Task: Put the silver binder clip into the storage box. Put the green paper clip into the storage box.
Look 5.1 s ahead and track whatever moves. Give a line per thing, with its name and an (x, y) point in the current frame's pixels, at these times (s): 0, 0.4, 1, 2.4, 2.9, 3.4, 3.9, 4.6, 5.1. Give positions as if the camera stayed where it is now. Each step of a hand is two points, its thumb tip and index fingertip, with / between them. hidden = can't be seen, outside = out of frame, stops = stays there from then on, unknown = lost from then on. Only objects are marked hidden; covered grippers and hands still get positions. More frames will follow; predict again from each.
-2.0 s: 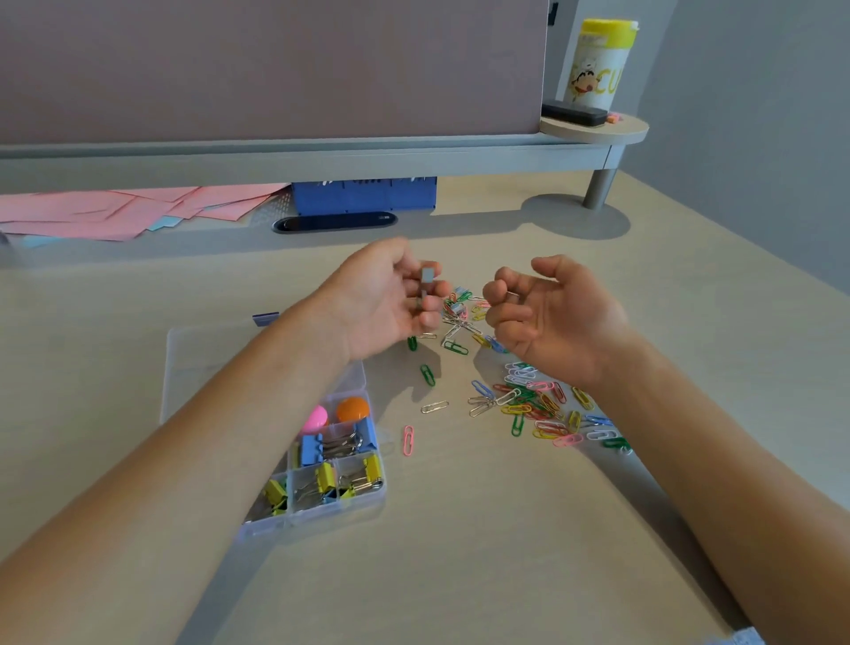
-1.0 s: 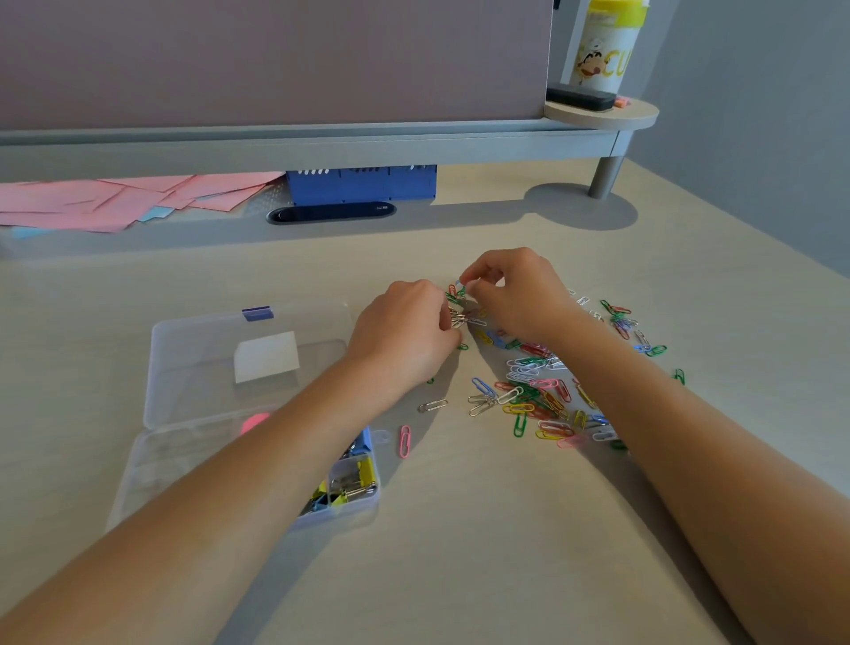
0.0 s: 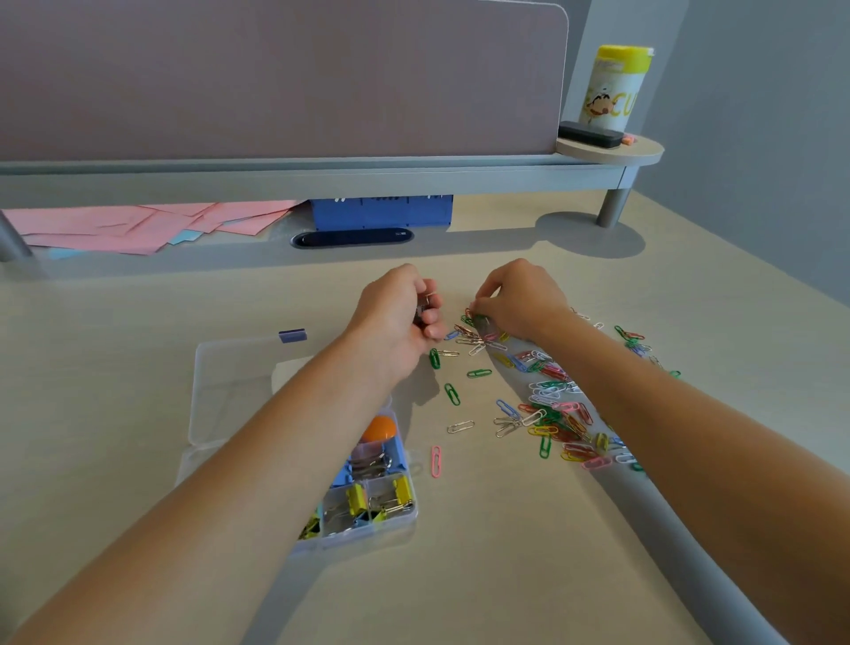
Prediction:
silver binder clip: (424, 305) (403, 302) (234, 421) (285, 484) stops
silver binder clip: hidden (509, 289) (402, 375) (334, 419) (308, 458) (286, 485) stops
bunch of colored paper clips: (555, 395) (555, 395) (555, 395) (555, 395) (555, 395) (555, 395) (555, 395) (555, 395) (550, 377)
left hand: (423, 298)/(434, 291) (403, 302)/(425, 278) (226, 419)/(259, 376) (243, 578)/(164, 517) (250, 589)/(148, 518) (243, 583)/(146, 511) (331, 559)/(202, 463) (558, 511)/(462, 422) (558, 420)/(460, 367)
right hand: (474, 299)/(481, 301) (507, 282)/(505, 288) (389, 344)/(374, 336) (320, 358)/(279, 379) (291, 361)/(255, 396) (283, 364)/(244, 406) (434, 466)/(419, 477) (626, 450)/(692, 396) (593, 330)/(614, 307)

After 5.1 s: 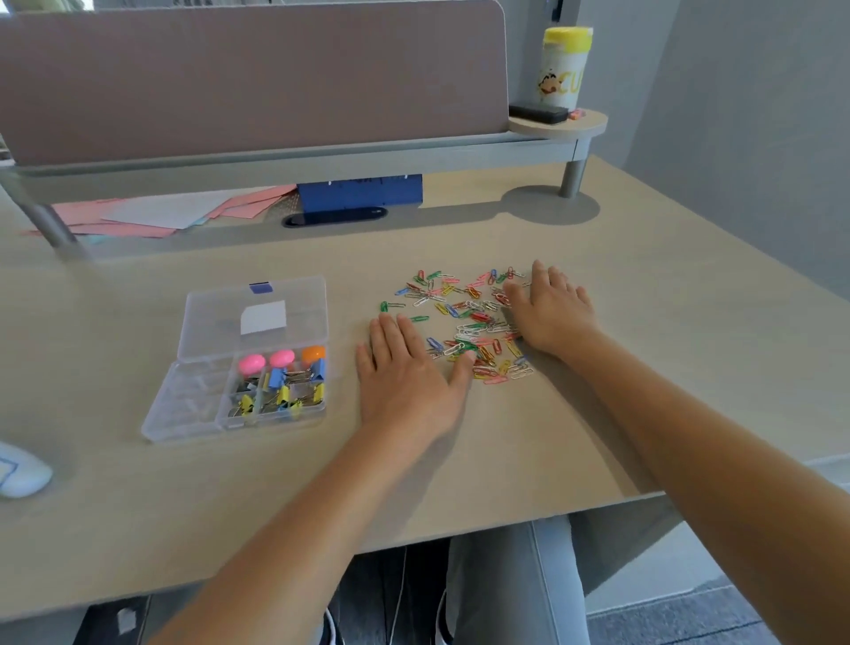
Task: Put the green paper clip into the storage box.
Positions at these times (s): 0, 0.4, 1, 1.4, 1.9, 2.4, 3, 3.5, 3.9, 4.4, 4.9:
bunch of colored paper clips: (471, 319) (464, 332) (457, 344) (502, 349) (443, 336) (482, 356) (494, 358) (502, 360) (484, 322) (437, 277) (436, 293)
bunch of colored paper clips: hidden hidden hidden hidden hidden hidden hidden hidden (500, 368) (449, 348) (473, 347)
left hand: (464, 347)/(394, 311) (405, 294)/(374, 278) (399, 289)/(402, 303) (469, 301)/(473, 326) (377, 282)/(395, 291) (463, 330)/(428, 322) (520, 346)/(480, 321) (524, 311)/(493, 322) (494, 275)/(470, 307) (433, 248)/(409, 281) (434, 263)/(408, 301)
right hand: (512, 281)/(541, 263) (437, 274)/(427, 259) (449, 305)/(428, 286) (533, 324)/(534, 309) (412, 351)/(433, 300) (514, 315)/(506, 310) (540, 325)/(537, 335) (550, 320)/(545, 330) (496, 347)/(529, 298) (422, 344)/(468, 322) (446, 346)/(497, 328)

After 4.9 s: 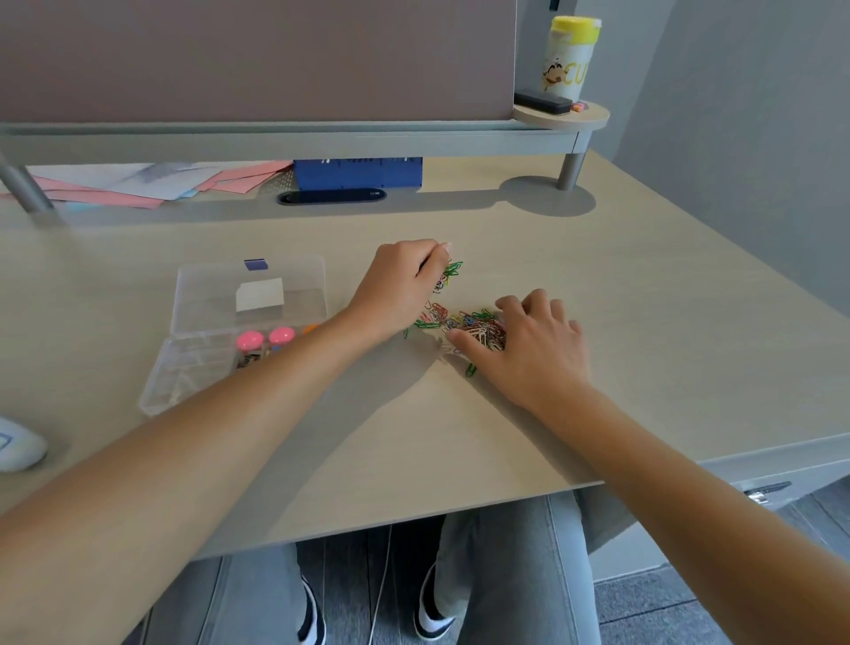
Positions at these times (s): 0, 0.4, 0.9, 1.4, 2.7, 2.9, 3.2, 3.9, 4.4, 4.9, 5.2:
bunch of colored paper clips: (445, 275) (440, 280) (412, 268) (339, 265) (236, 316) (230, 328) (230, 335) (211, 359) (218, 366) (224, 373) (224, 373)
bunch of colored paper clips: (478, 330) (459, 318) (462, 298) (354, 358) (323, 370) (324, 368) stops
left hand: (444, 246)/(418, 282) (437, 254)/(409, 289) (407, 241)/(380, 280) (317, 236)/(299, 282) (196, 300)/(184, 336) (191, 306)/(174, 342) (189, 322)/(173, 352) (184, 306)/(155, 342) (223, 330)/(198, 366) (209, 321)/(168, 374) (201, 321)/(164, 372)
right hand: (454, 328)/(501, 313) (461, 312)/(483, 317) (463, 292)/(484, 305) (356, 381)/(378, 376) (326, 384)/(354, 394) stops

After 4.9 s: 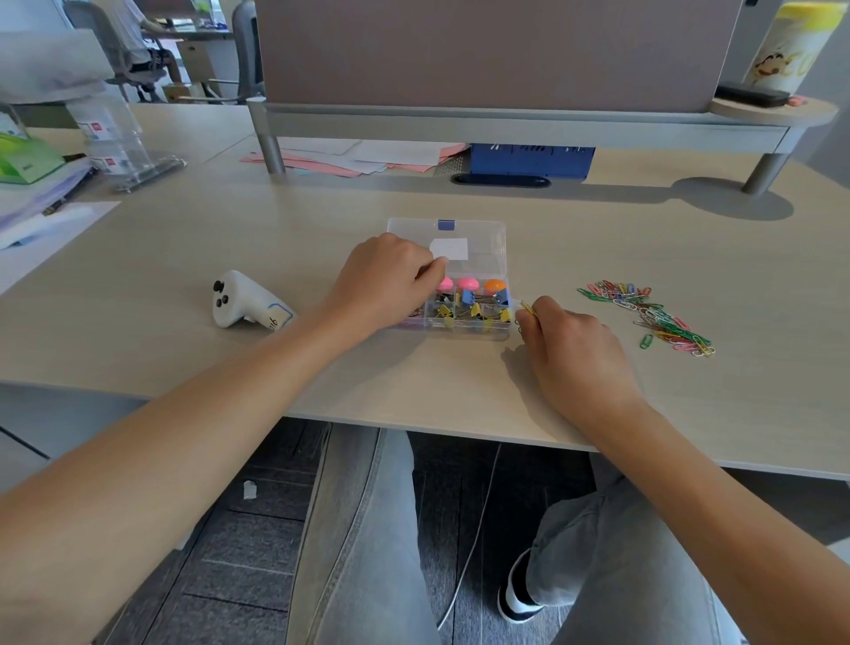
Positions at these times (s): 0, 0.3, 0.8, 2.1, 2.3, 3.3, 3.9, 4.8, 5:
bunch of colored paper clips: (526, 307) (525, 308) (488, 296) (394, 282) (394, 283) (395, 289) (389, 302) (401, 291) (401, 291)
left hand: (432, 255)/(404, 288) (430, 253)/(399, 287) (355, 251)/(355, 253) (362, 263)/(359, 253) stops
right hand: (523, 322)/(547, 337) (521, 321)/(547, 337) (483, 309)/(504, 322) (385, 264)/(418, 270) (378, 239)/(405, 250) (371, 247)/(392, 258) (365, 265)/(385, 273) (410, 247)/(388, 256) (434, 265)/(419, 267)

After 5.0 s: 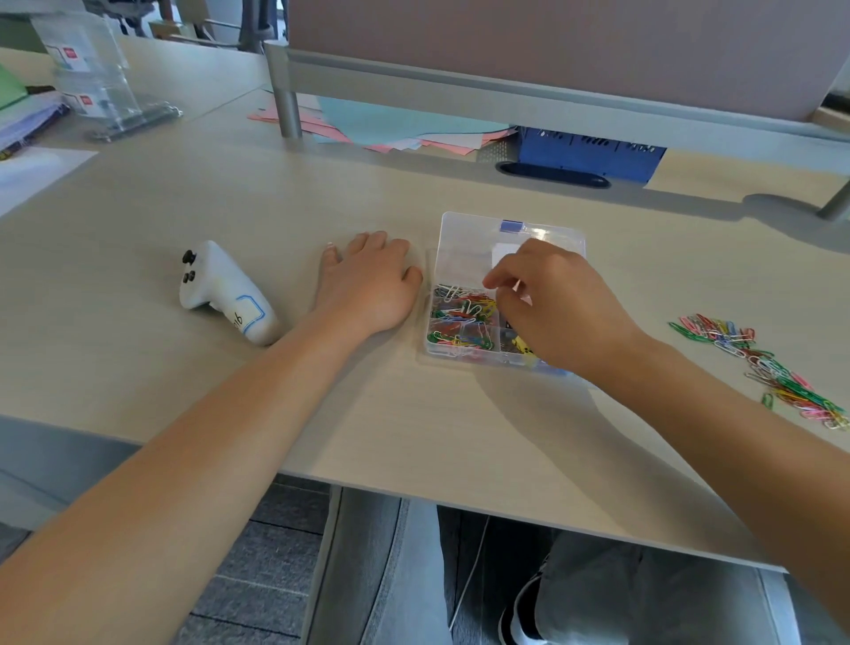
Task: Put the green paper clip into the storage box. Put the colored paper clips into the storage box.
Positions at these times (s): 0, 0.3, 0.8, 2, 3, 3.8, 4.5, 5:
bunch of colored paper clips: (761, 363) (761, 363) (761, 363) (761, 363) (745, 347) (730, 369) (798, 383) (788, 386)
left hand: (411, 264)/(404, 244) (410, 263)/(404, 243) (409, 263)/(403, 246) (434, 249)/(429, 237) (677, 318)/(688, 292) (694, 320)/(678, 301) outside/(802, 367) (843, 355)/(794, 352)
right hand: (511, 281)/(488, 281) (507, 296)/(494, 298) (500, 304)/(485, 313) (549, 303)/(520, 301) (735, 374)/(803, 323) (772, 358)/(736, 342) outside outside

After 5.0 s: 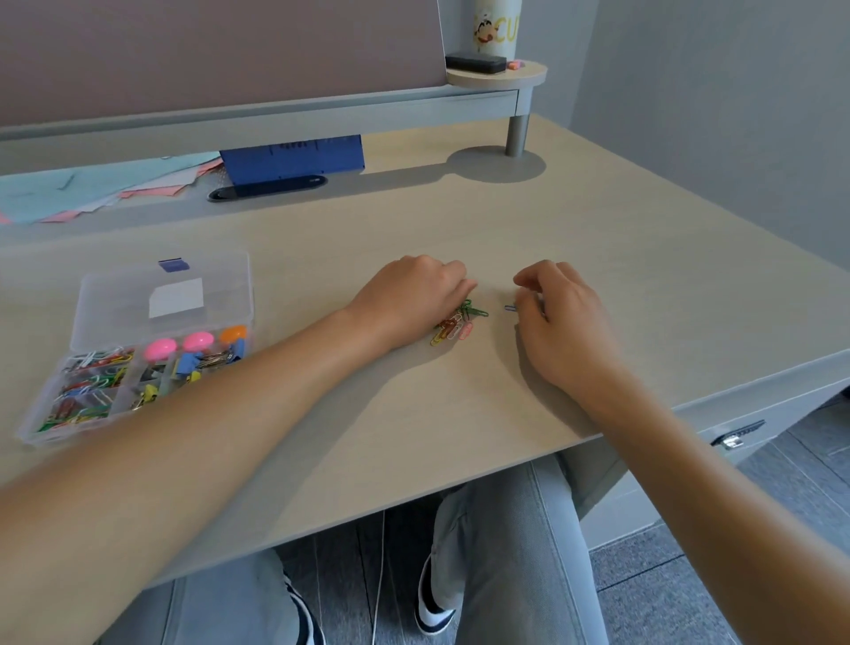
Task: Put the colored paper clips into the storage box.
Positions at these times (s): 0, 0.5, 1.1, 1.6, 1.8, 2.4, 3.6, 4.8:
bunch of colored paper clips: (456, 318) (404, 272) (335, 276) (328, 290) (310, 298) (222, 308) (59, 389) (52, 420)
bunch of colored paper clips: hidden (428, 319) (411, 316) (401, 309) (394, 318) (400, 332) hidden hidden
left hand: (470, 279)/(439, 291) (409, 232)/(389, 275) (337, 236)/(324, 278) (333, 245)/(320, 294) (316, 248)/(296, 297) (224, 251)/(210, 309) (65, 309)/(52, 360) (85, 361)/(41, 396)
right hand: (529, 288)/(521, 282) (425, 332)/(490, 273) (403, 321)/(410, 324) (379, 306)/(414, 296) (389, 300)/(409, 293) (383, 292)/(410, 300) (258, 387)/(294, 381) (260, 374)/(299, 379)

